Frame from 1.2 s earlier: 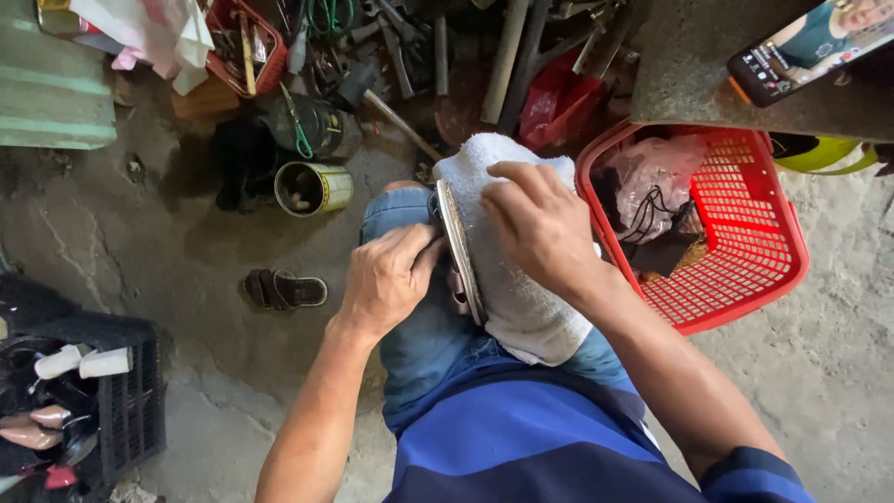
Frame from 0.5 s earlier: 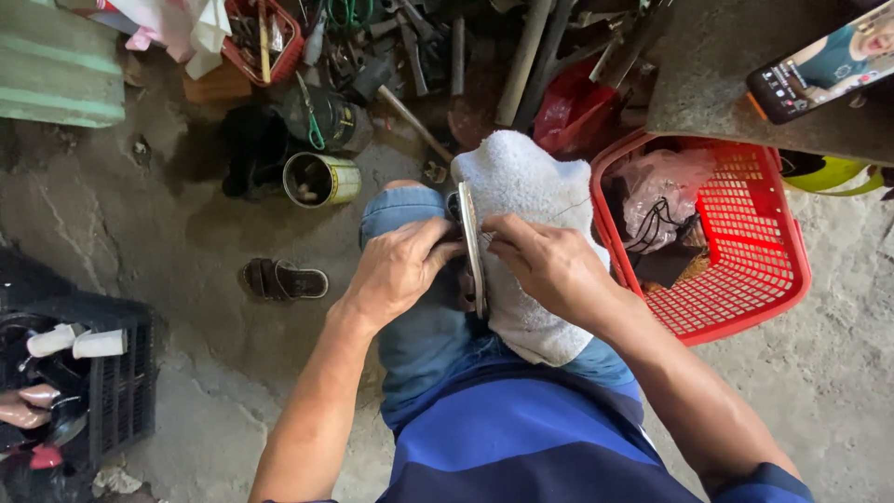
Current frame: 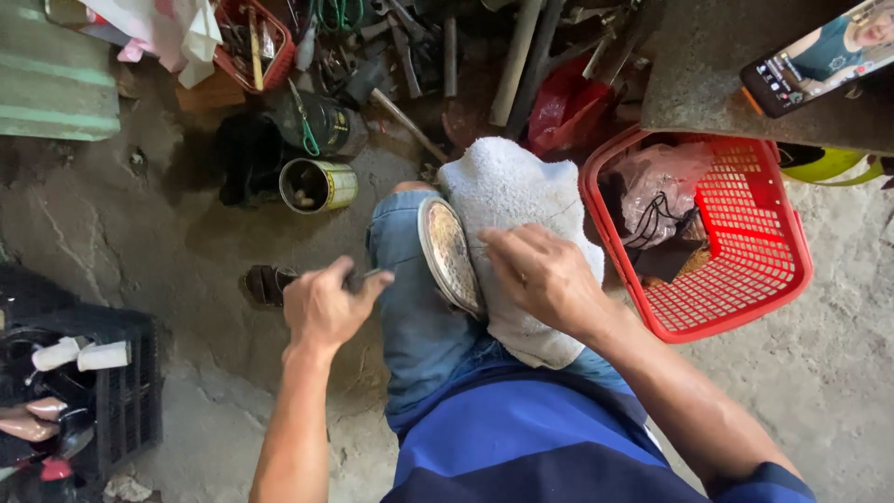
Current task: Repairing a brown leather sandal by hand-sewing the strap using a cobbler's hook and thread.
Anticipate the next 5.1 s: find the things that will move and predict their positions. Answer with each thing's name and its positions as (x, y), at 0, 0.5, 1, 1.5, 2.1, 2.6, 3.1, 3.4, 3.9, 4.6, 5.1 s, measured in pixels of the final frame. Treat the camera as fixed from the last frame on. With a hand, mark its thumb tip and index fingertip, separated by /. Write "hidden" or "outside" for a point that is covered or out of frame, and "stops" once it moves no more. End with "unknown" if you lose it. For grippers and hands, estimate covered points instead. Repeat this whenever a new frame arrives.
brown leather sandal: (451, 257) (451, 257) (448, 275) (445, 265) (488, 247) (484, 244) (477, 248) (467, 255) (467, 255) (469, 252) (482, 231)
cobbler's hook awl: (359, 281) (395, 274) (406, 272) (393, 271) (475, 274) (470, 262) (419, 287) (426, 287) (436, 287) (451, 287) (371, 289)
thin sewing thread: hidden hidden hidden hidden hidden (457, 235) (427, 264) (408, 282) (412, 281) hidden hidden
left hand: (390, 281)/(350, 292) (410, 286)/(385, 292) (387, 276)/(406, 289) (421, 261)/(414, 259) (473, 259)/(471, 248) (457, 241)/(449, 245) (449, 280)/(445, 288) (368, 309)/(372, 330) (392, 272)/(392, 301) (453, 265)/(450, 271) (378, 310)/(377, 275)
right hand: (492, 251)/(475, 237) (481, 259)/(467, 225) (436, 241)/(435, 240) (458, 282)/(445, 183) (517, 250)/(515, 244) (513, 253)/(515, 247) (499, 262)/(504, 253) (534, 253)/(537, 261) (506, 261)/(492, 228) (469, 307)/(496, 276) (505, 274)/(517, 262)

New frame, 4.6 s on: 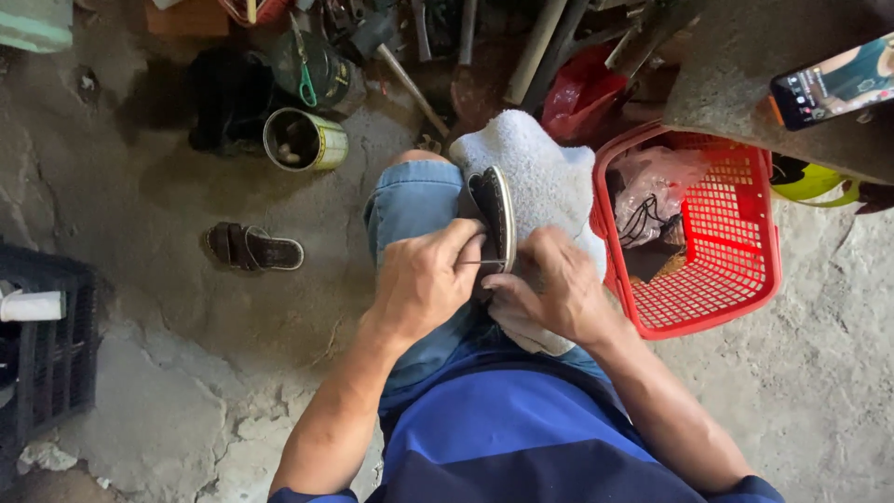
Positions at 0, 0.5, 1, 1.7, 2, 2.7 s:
brown leather sandal: (490, 228) (501, 208) (573, 354) (597, 350) (600, 342) (605, 338)
cobbler's hook awl: (478, 261) (401, 253) (550, 338) (637, 279) (628, 253) hidden
left hand: (484, 237)/(478, 244) (406, 277)/(410, 238) (509, 364)/(541, 345) (605, 297)/(625, 274) (596, 258)/(597, 266) (589, 268)/(575, 281)
right hand: (488, 284)/(519, 255) (528, 254)/(539, 243) (611, 308)/(618, 342) (636, 288)/(616, 307) (631, 281)/(607, 302) (632, 278)/(605, 296)

